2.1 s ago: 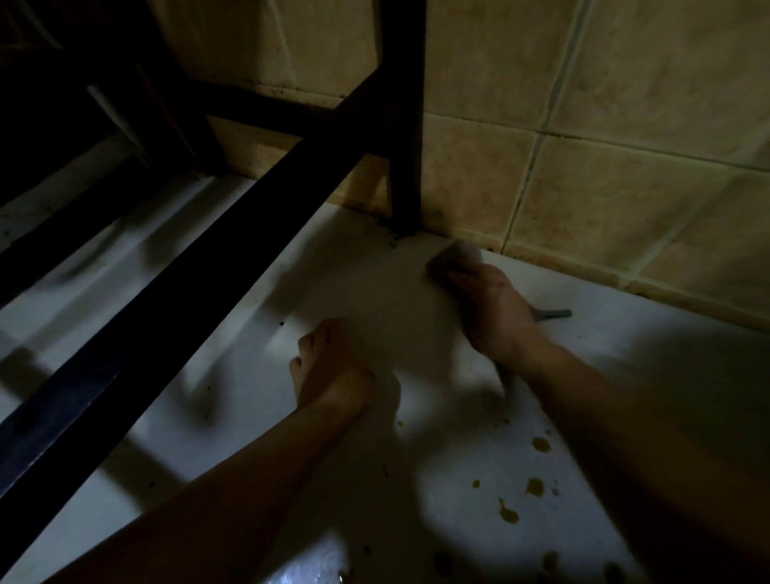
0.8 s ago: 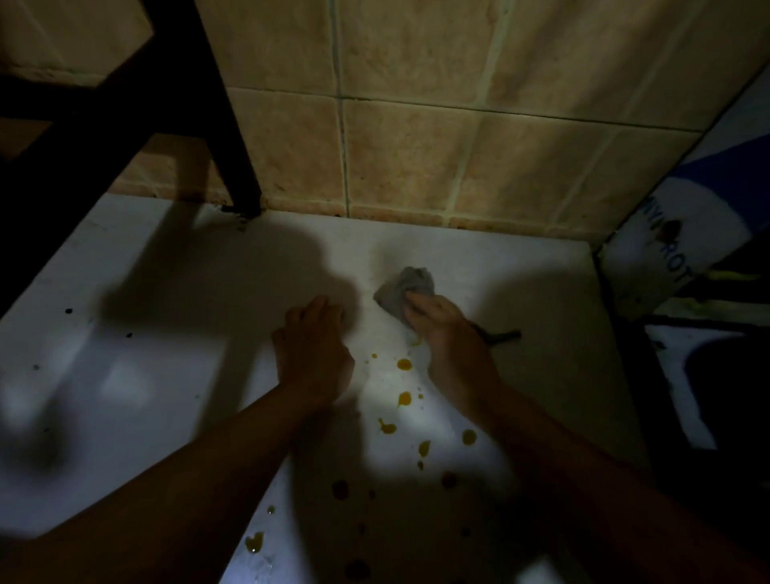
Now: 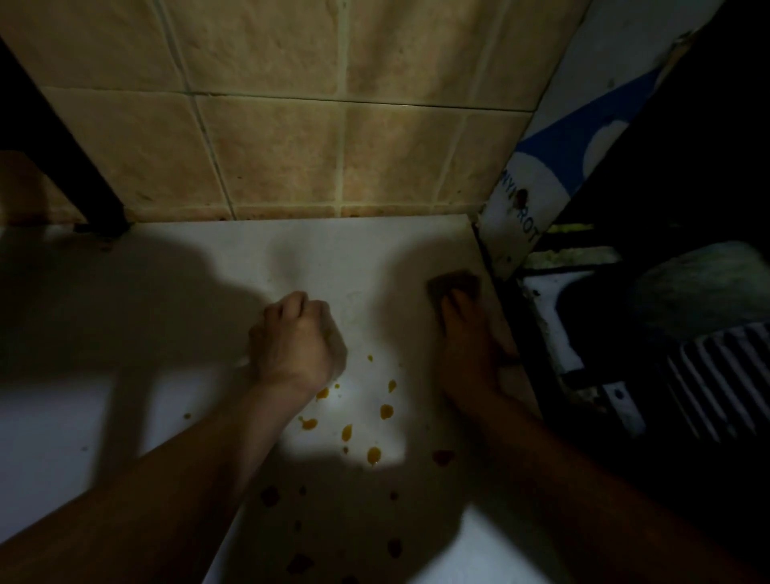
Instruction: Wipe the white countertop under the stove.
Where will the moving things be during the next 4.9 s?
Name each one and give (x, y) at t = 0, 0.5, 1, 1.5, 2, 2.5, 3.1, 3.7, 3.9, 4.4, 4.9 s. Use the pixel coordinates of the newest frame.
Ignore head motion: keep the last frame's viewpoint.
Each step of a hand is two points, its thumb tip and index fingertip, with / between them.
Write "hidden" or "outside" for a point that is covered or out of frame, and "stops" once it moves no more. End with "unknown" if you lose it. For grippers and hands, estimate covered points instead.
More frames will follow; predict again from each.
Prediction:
gray cleaning cloth: (452, 289) (453, 287) (385, 297) (321, 310) (262, 343) (202, 390) (114, 437) (238, 383) (243, 414) (369, 380) (425, 403)
left hand: (324, 336)/(323, 309) (299, 345)/(297, 308) (256, 397)/(256, 368) (226, 402)/(232, 371) (171, 428)/(184, 427) (137, 464)/(132, 461) (111, 517)/(89, 527) (153, 532)/(115, 476) (182, 524)/(172, 480) (224, 487)/(220, 448) (335, 477)/(337, 419)
right hand: (456, 323)/(461, 281) (454, 327)/(458, 285) (397, 350)/(384, 309) (347, 363)/(322, 319) (294, 393)/(261, 357) (227, 445)/(195, 421) (172, 442)/(135, 422) (291, 420)/(252, 387) (292, 477)/(256, 440) (404, 436)/(373, 396) (448, 454)/(427, 409)

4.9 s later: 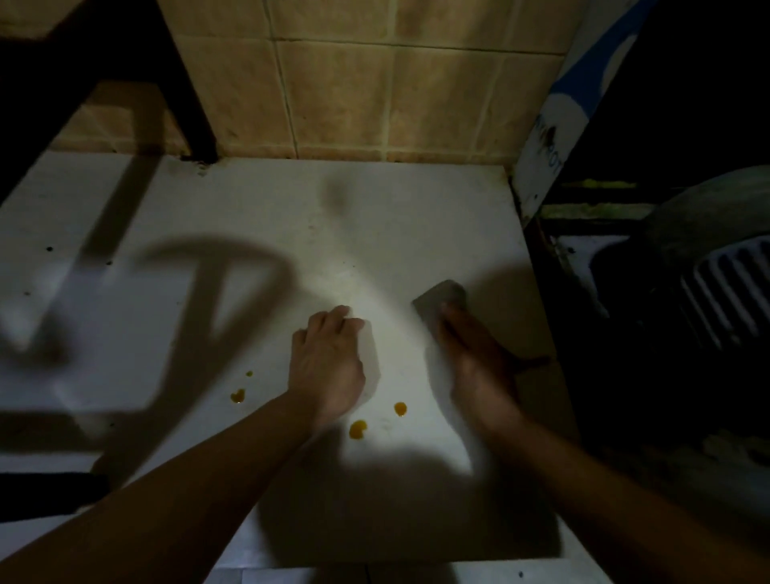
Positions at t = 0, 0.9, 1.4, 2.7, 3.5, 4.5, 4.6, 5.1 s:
gray cleaning cloth: (439, 302) (447, 319) (329, 318) (302, 311) (240, 382) (162, 379) (175, 335) (207, 348)
left hand: (356, 348)/(362, 306) (360, 385)/(372, 336) (290, 386)/(278, 339) (248, 396)/(236, 351) (223, 447)/(185, 393) (210, 466)/(161, 413) (199, 464)/(143, 416) (187, 487)/(157, 461)
right hand: (455, 346)/(440, 308) (460, 373)/(443, 331) (370, 377)/(331, 335) (332, 347)/(302, 304) (285, 400)/(251, 377) (225, 391)/(168, 384) (189, 357)/(168, 340) (260, 364)/(206, 344)

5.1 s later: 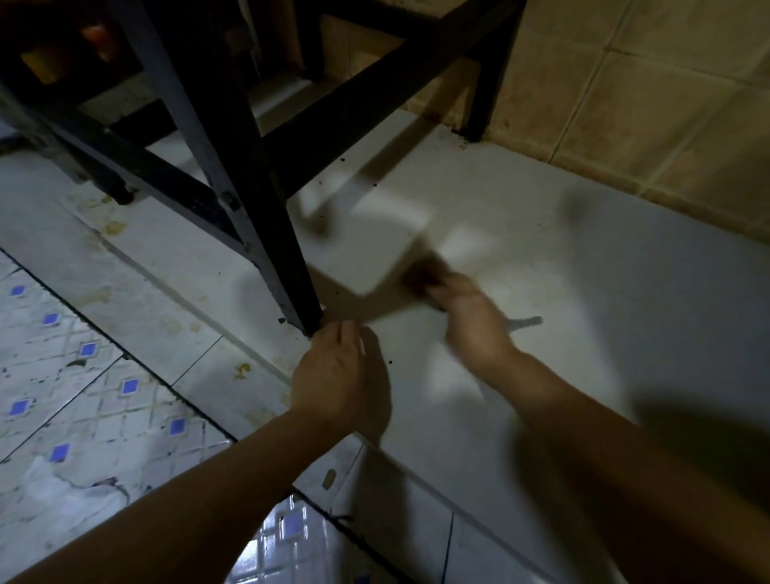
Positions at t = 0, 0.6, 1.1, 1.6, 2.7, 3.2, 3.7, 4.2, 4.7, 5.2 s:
gray cleaning cloth: (423, 276) (551, 327) (665, 392) (721, 490) (477, 431) (399, 408) (369, 377) (333, 362) (310, 377) (365, 414)
left hand: (371, 365)/(360, 334) (453, 400)/(446, 366) (491, 442)/(505, 386) (518, 522)/(545, 454) (395, 473)/(404, 420) (361, 410)/(359, 365) (325, 415)/(320, 359) (296, 428)/(286, 369) (282, 443)/(275, 376) (333, 469)/(339, 404)
right hand: (454, 310)/(424, 272) (585, 379)/(556, 327) (675, 443)/(661, 394) (723, 575)/(710, 489) (495, 513)/(472, 444) (424, 474)/(394, 428) (399, 434)/(368, 393) (361, 411)/(338, 369) (333, 461)/(310, 390) (388, 500)/(368, 458)

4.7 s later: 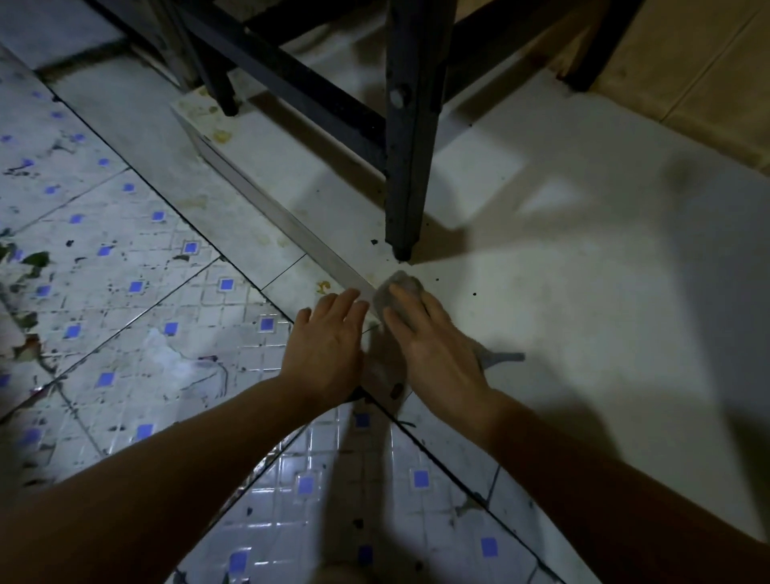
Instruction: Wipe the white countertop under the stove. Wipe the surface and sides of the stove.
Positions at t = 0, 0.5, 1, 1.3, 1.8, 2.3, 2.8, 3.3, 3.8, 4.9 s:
gray cleaning cloth: (397, 295) (445, 336) (547, 427) (627, 495) (715, 562) (730, 407) (690, 267) outside hidden hidden
left hand: (372, 345)/(370, 287) (417, 373)/(428, 320) (452, 451)/(490, 397) (494, 471)/(542, 429) (525, 495)/(583, 454) (530, 389)/(563, 344) (589, 260)/(605, 203) (715, 175)/(717, 108) unknown
right hand: (409, 372)/(397, 307) (457, 412)/(442, 373) (564, 477)/(539, 437) (679, 576)/(625, 519) outside (731, 461)/(745, 397) (686, 298)/(696, 254) outside unknown

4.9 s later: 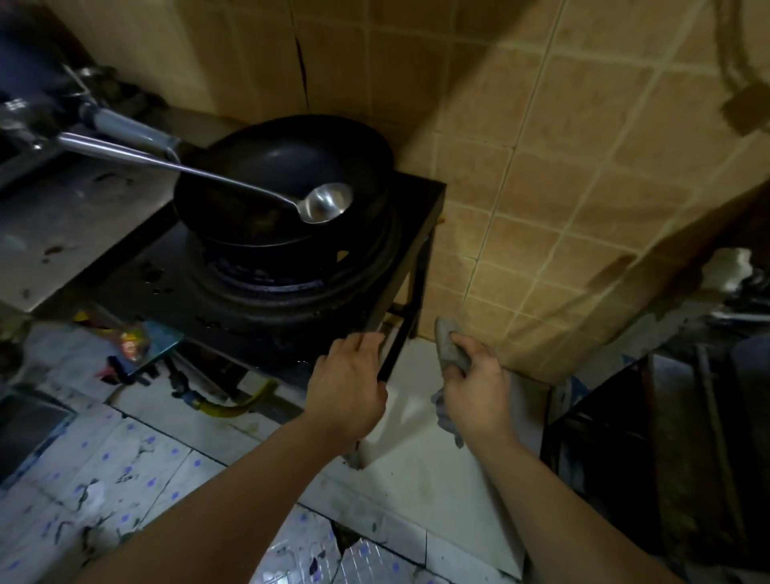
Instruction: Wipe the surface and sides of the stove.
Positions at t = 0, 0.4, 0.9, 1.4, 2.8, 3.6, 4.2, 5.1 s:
gray cleaning cloth: (450, 349) (433, 314) (410, 259) (390, 264) (392, 245) (336, 313) (328, 322) (303, 341)
left hand: (383, 370)/(381, 325) (365, 339)/(360, 293) (363, 293)/(368, 254) (359, 307)/(364, 286) (335, 330)/(345, 298) (291, 375)/(305, 340) (276, 380)/(275, 345) (258, 400)/(263, 345)
right hand: (454, 362)/(453, 332) (434, 325)/(434, 296) (411, 271)/(415, 249) (393, 285)/(388, 260) (396, 260)/(393, 237) (351, 336)/(335, 308) (350, 336)/(330, 311) (328, 357)/(296, 335)

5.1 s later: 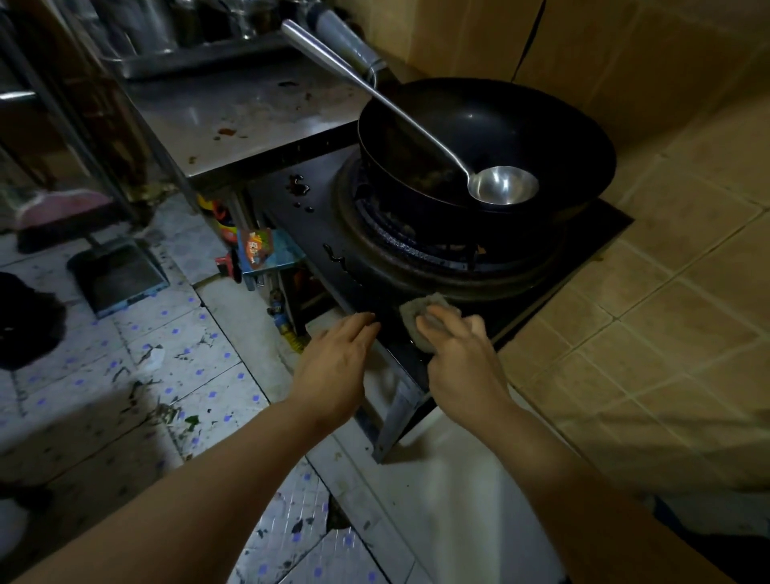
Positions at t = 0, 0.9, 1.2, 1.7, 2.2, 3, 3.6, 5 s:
gray cleaning cloth: (423, 319) (413, 333) (385, 297) (364, 281) (330, 233) (377, 290) (412, 323) (531, 289)
left hand: (357, 358)/(384, 304) (348, 373)/(362, 314) (340, 360)/(349, 302) (314, 319)/(322, 267) (284, 306)/(293, 252) (288, 311)/(300, 259) (339, 331)/(360, 278) (429, 317)/(462, 276)
right hand: (444, 350)/(418, 309) (417, 371)/(404, 323) (371, 322)/(381, 281) (357, 326)/(365, 279) (311, 281)/(312, 228) (357, 352)/(361, 299) (388, 401)/(399, 338) (509, 312)/(528, 283)

